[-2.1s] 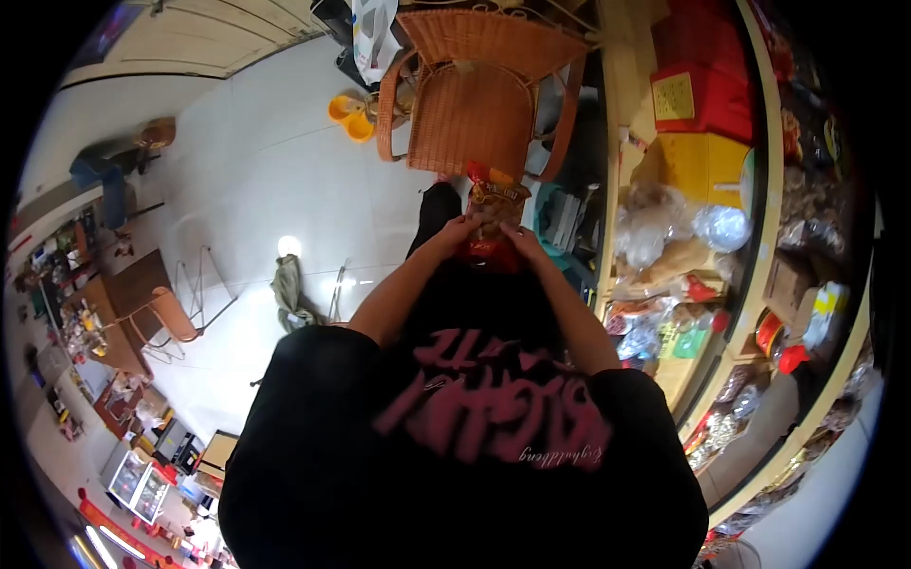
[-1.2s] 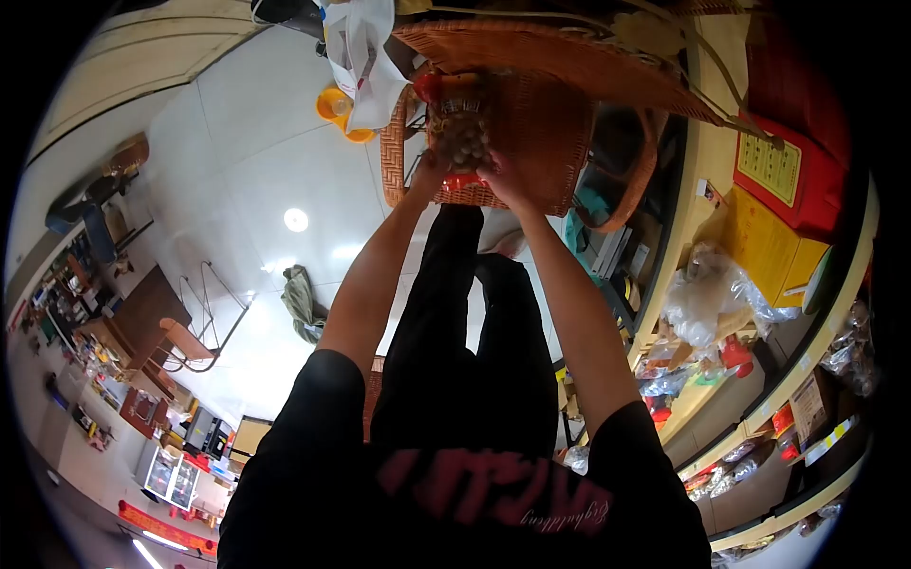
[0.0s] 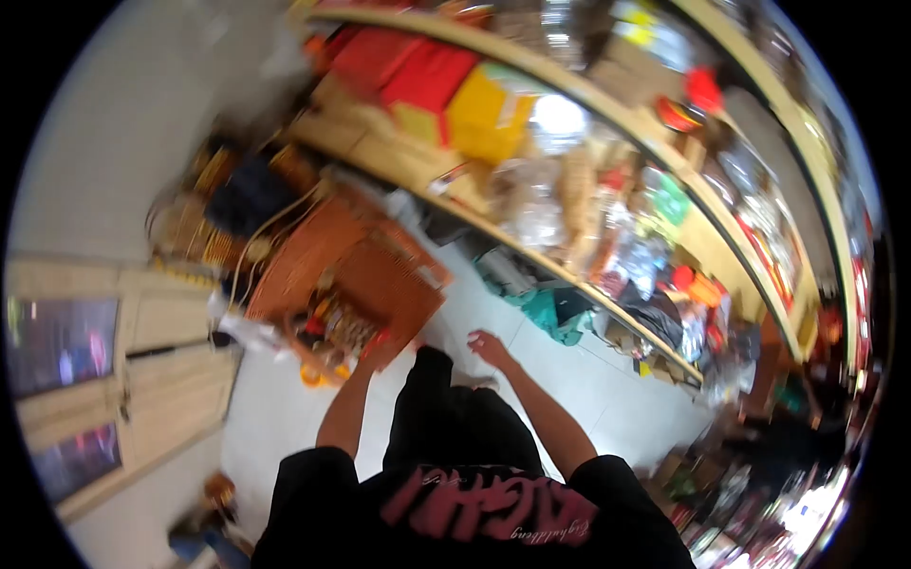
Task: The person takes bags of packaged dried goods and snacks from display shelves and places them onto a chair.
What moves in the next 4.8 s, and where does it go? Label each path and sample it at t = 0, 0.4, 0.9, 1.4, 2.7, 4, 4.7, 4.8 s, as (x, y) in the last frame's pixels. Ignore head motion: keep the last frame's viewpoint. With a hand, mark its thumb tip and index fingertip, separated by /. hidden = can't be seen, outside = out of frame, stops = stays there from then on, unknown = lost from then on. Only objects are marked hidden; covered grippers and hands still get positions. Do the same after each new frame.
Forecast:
red and yellow bag of dried longan: hidden (794, 283) (794, 283) (794, 283) (799, 282) (791, 279) (761, 351) (758, 353)
left hand: (391, 353)/(392, 349) (500, 388)/(492, 395) (537, 363)/(532, 365) (597, 334)/(592, 339) (799, 302)/(802, 294) (793, 292)/(797, 273) (768, 375)/(769, 345) (765, 371)/(763, 339)
right hand: (468, 342)/(468, 334) (568, 442)/(564, 448) (546, 456)/(541, 454) (623, 435)/(619, 433) (807, 309)/(804, 307) (798, 299)/(797, 294) (762, 360)/(764, 344) (765, 356)/(768, 337)

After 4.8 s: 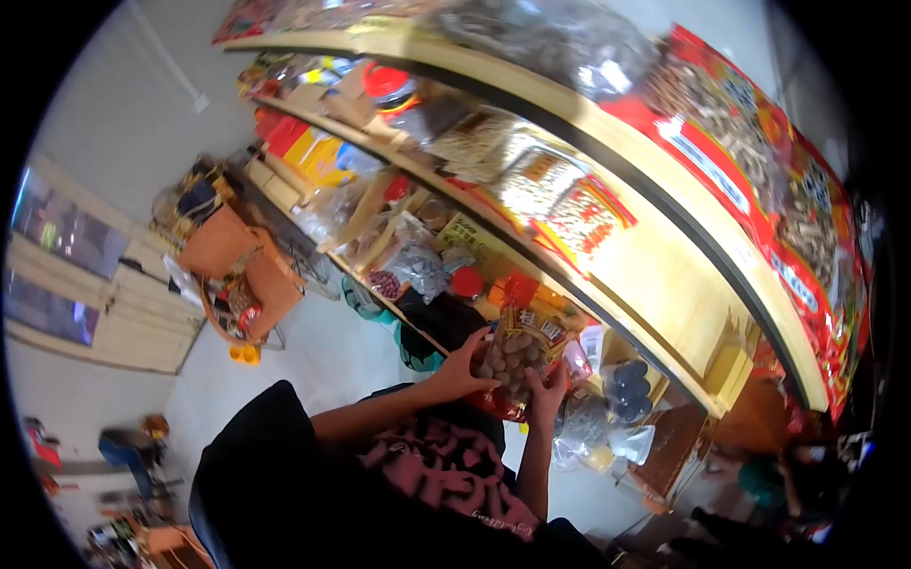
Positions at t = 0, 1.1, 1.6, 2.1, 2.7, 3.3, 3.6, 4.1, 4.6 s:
red and yellow bag of dried longan: (518, 358) (239, 355) (222, 345) (214, 292) (248, 282) (254, 275) stops
left hand: (499, 375)/(492, 322) (219, 376)/(225, 361) (216, 362)/(220, 357) (206, 295)/(211, 295) (245, 286)/(249, 288) (263, 347)/(268, 349) (249, 359)/(252, 361) (233, 292)/(237, 299) (271, 328)/(272, 331)
right hand: (531, 364)/(557, 342) (237, 355)/(237, 330) (222, 350)/(229, 336) (217, 290)/(227, 284) (245, 278)/(251, 273) (264, 290)/(268, 286) (284, 313)/(293, 315) (253, 298)/(261, 299) (339, 446)/(337, 451)

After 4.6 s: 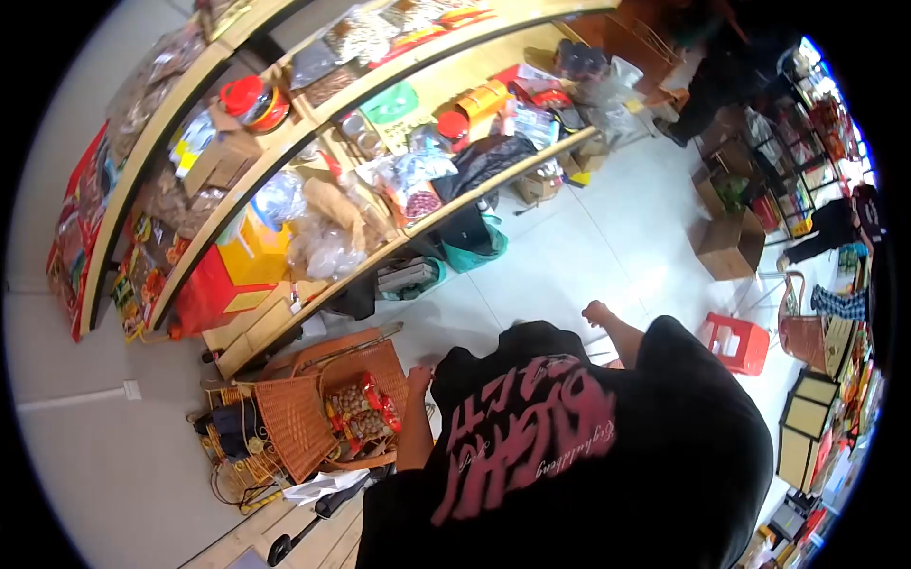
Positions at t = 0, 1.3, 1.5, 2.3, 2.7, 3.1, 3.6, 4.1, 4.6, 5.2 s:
red and yellow OK bag of nuts: hidden (453, 4) (453, 4) (453, 4) (453, 4) (453, 4) (473, 6) (519, 2) outside (514, 29)
left hand: (429, 363)/(431, 365) (556, 125)/(557, 129) (539, 40)/(539, 40) (518, 5)/(507, 2) outside outside outside (535, 3)/outside outside (528, 10)/(503, 16)
right hand: (581, 310)/(585, 316) (605, 152)/(601, 155) (575, 93)/(570, 91) outside outside outside outside/(490, 3) outside outside (541, 1)/(511, 1)

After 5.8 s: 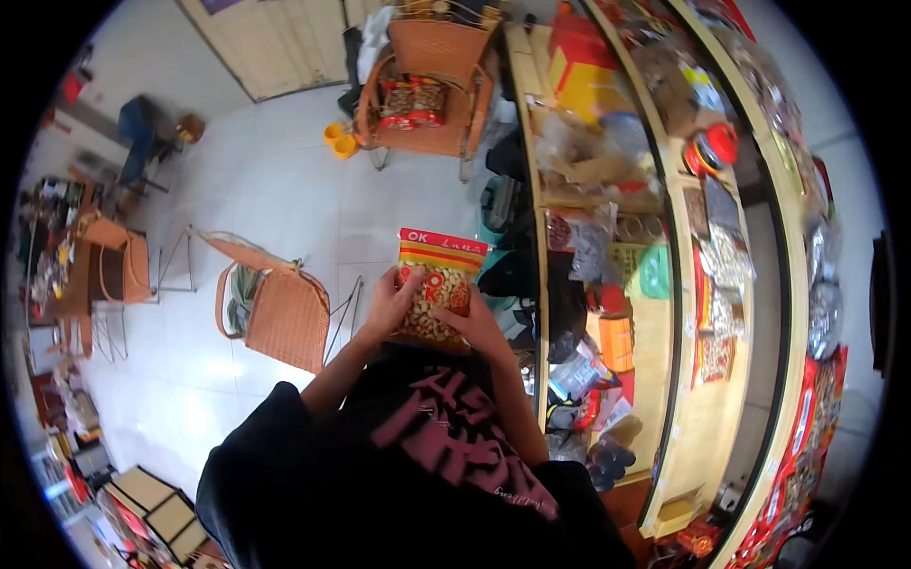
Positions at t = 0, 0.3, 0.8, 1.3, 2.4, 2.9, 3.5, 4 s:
red and yellow OK bag of nuts: (436, 289) (394, 276) (366, 244) (433, 131) (452, 106) stops
left hand: (419, 267)/(417, 271) (354, 256)/(364, 267) (316, 233)/(339, 243) (416, 113)/(417, 120) (448, 102)/(443, 99) (441, 114)/(441, 116) (422, 113)/(418, 117) (435, 154)/(432, 157)
right hand: (438, 307)/(453, 281) (389, 293)/(395, 263) (370, 247)/(368, 233) (443, 131)/(448, 126) (458, 104)/(461, 104) (453, 107)/(460, 108) (464, 150)/(467, 153) (486, 221)/(487, 223)

